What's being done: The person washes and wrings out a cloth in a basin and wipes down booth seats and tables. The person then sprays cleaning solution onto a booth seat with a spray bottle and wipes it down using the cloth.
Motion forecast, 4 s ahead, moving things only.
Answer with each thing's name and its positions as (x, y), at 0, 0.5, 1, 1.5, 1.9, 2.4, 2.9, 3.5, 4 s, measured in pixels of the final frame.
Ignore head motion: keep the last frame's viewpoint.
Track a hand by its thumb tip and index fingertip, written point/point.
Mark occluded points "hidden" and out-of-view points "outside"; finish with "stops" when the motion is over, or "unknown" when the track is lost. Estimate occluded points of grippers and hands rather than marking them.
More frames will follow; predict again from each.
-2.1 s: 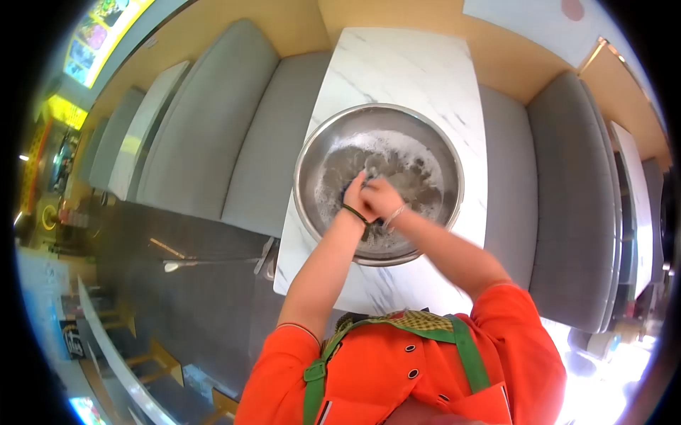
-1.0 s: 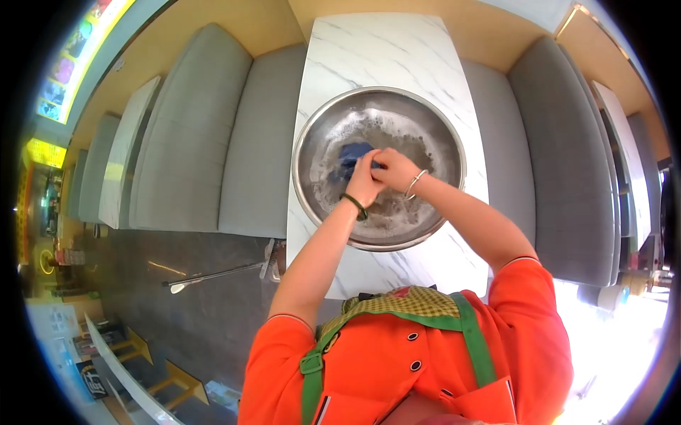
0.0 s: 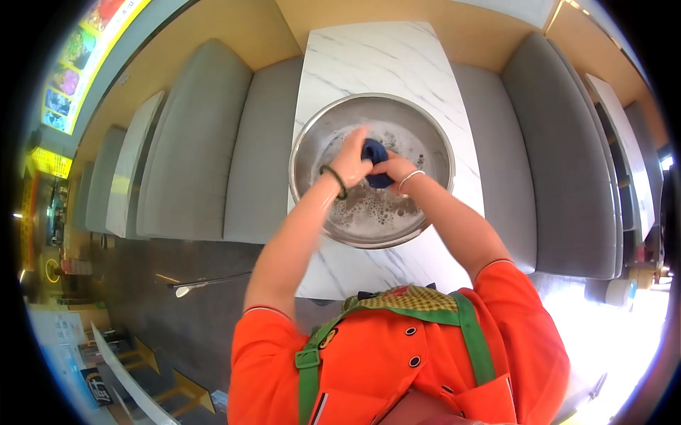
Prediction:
dark blue cloth: (376, 163) (371, 158) (366, 148) (361, 156) (367, 159) (373, 163) (378, 167) (576, 353) (585, 370)
left hand: (364, 162)/(369, 126) (360, 164)/(368, 146) (369, 159)/(348, 137) (361, 159)/(372, 146) (371, 158)/(364, 146) (370, 171)/(364, 155) (374, 154)/(378, 148) (576, 350)/(592, 338) (594, 348)/(596, 342)
right hand: (368, 170)/(367, 155) (371, 172)/(372, 162) (374, 161)/(373, 141) (355, 190)/(353, 186) (373, 167)/(370, 159) (366, 160)/(365, 154) (380, 194)/(390, 165) (572, 361)/(585, 350) (585, 385)/(587, 384)

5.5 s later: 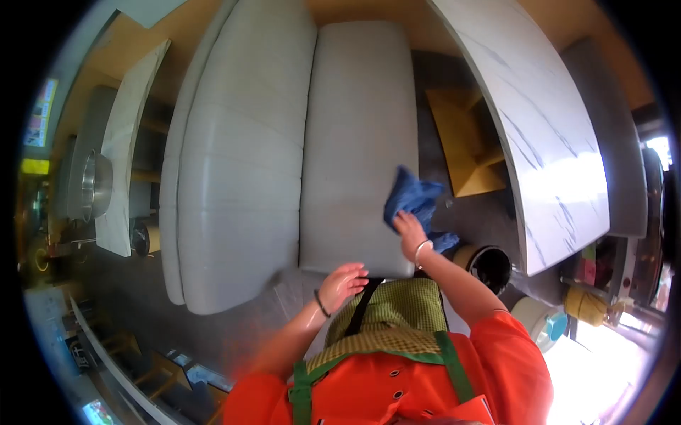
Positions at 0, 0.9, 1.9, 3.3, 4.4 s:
dark blue cloth: (413, 204) (377, 50) (308, 29) (222, 23) (263, 224)
left hand: (354, 273)/(361, 267) (347, 258)/(347, 255) (331, 223)/(332, 230) (358, 282)/(358, 283) (360, 356)/(360, 353)
right hand: (406, 238)/(396, 220) (378, 57)/(374, 50) (308, 28)/(306, 21) (216, 26)/(208, 20) (278, 245)/(273, 239)

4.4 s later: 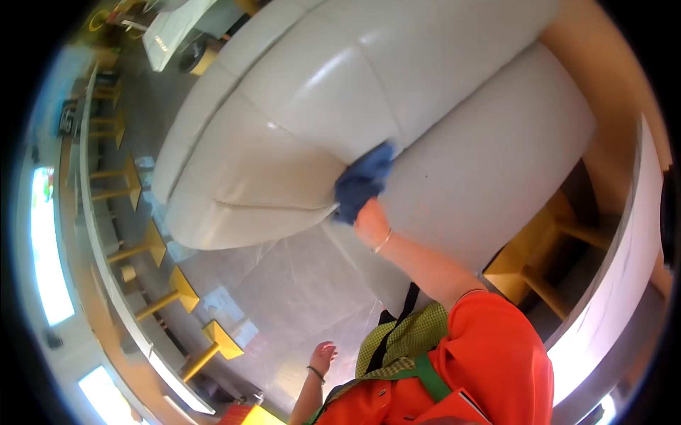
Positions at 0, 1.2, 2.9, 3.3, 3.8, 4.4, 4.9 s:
dark blue cloth: (362, 183) (468, 254) (410, 306) (404, 267) (434, 367) (517, 395) (518, 396)
left hand: (332, 348)/(332, 343) (323, 325)/(322, 321) (285, 275)/(286, 272) (248, 238)/(246, 229) (280, 261)/(282, 257) (372, 258)/(374, 253) (451, 321)/(449, 312)
right hand: (358, 217)/(359, 206) (456, 260)/(460, 256) (405, 307)/(414, 300) (406, 300)/(415, 271) (445, 374)/(443, 369) (522, 391)/(522, 394) (532, 397)/(523, 391)

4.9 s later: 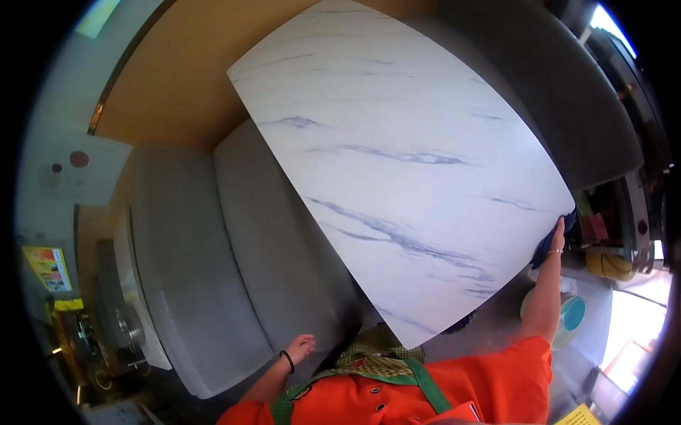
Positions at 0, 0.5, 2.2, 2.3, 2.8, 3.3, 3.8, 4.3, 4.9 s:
dark blue cloth: (553, 236) (527, 265) (386, 413) (417, 415) (433, 411) (347, 400) (293, 383) (307, 419) (479, 390)
left hand: (315, 342)/(316, 337) (333, 346)/(333, 341) (409, 413)/(409, 399) (442, 414)/(443, 405) (429, 424)/(433, 414) (281, 419)/(272, 409) (278, 415)/(272, 405) (295, 407)/(306, 414) (485, 383)/(490, 377)
right hand: (562, 215)/(554, 224) (548, 245)/(535, 251) outside/(412, 414) (448, 420)/(435, 411) (456, 382)/(443, 383) (351, 391)/(345, 392) (285, 382)/(283, 371) outside/(335, 419) (534, 408)/(535, 399)

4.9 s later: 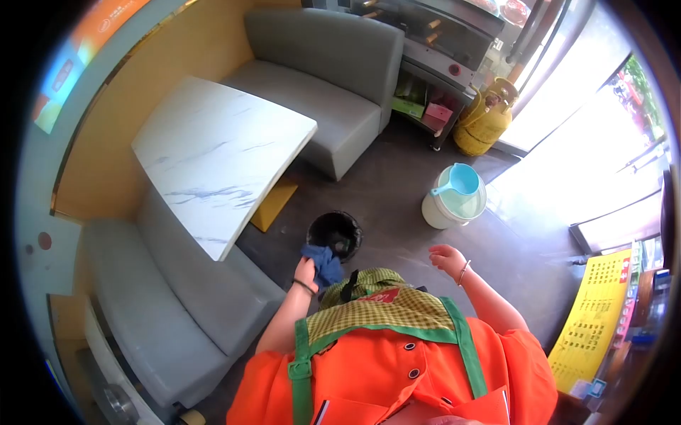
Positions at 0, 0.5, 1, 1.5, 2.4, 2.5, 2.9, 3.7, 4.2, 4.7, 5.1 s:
dark blue cloth: (323, 266) (422, 162) (399, 40) (378, 25) (393, 41) (397, 42) (414, 38) (391, 61) (373, 81) (291, 126) (309, 140)
grey padded booth bench: (319, 83) (319, 83) (319, 83) (319, 83) (319, 87) (320, 87) (333, 80) (339, 98) (303, 72) stops
left hand: (320, 255)/(323, 249) (408, 169)/(412, 162) (335, 126)/(336, 129) (333, 145)/(334, 149) (307, 188)/(314, 196) (312, 191)/(320, 199) (339, 169)/(347, 173) (350, 186)/(353, 191) (314, 178)/(320, 178) (244, 214)/(248, 210) (255, 230)/(260, 227)
right hand: (428, 259)/(425, 252) (425, 154)/(419, 149) (398, 31)/(402, 26) (366, 24)/(373, 27) (381, 38)/(386, 39) (385, 39)/(390, 40) (405, 34)/(408, 29) (426, 38)/(428, 35) (374, 73)/(368, 73) (283, 128)/(286, 130) (303, 143)/(302, 139)

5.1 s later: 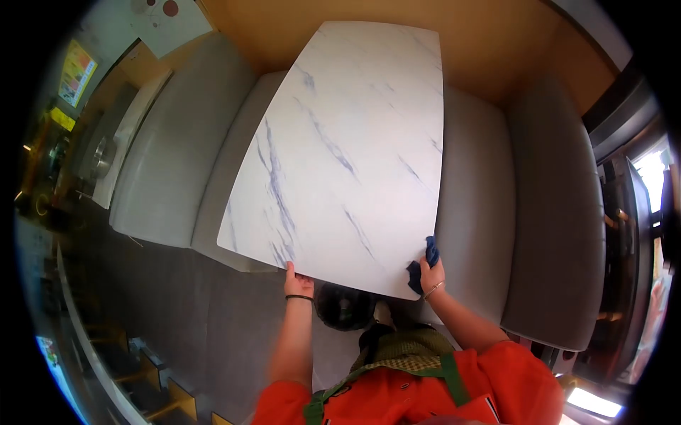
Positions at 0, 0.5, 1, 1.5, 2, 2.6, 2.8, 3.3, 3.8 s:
dark blue cloth: (422, 266) (389, 182) (294, 151) (370, 247) (416, 251) (434, 248) (432, 233) (321, 172) (269, 98)
white marble-top table: (349, 157) (347, 164) (347, 164) (347, 164) (343, 161) (346, 146) (345, 140) (337, 135) (337, 135)
left hand: (287, 261)/(297, 259) (290, 263)/(301, 260) (291, 264)/(301, 263) (229, 242)/(221, 240) (229, 219)/(233, 232) (221, 232)/(230, 234) (222, 221)/(230, 222) (221, 212)/(227, 212) (221, 205)/(225, 203)
right hand: (415, 261)/(422, 252) (398, 188)/(409, 186) (293, 183)/(289, 165) (380, 277)/(386, 256) (419, 270)/(435, 254) (434, 259)/(439, 261) (432, 242)/(437, 245) (312, 205)/(313, 183) (264, 112)/(268, 99)

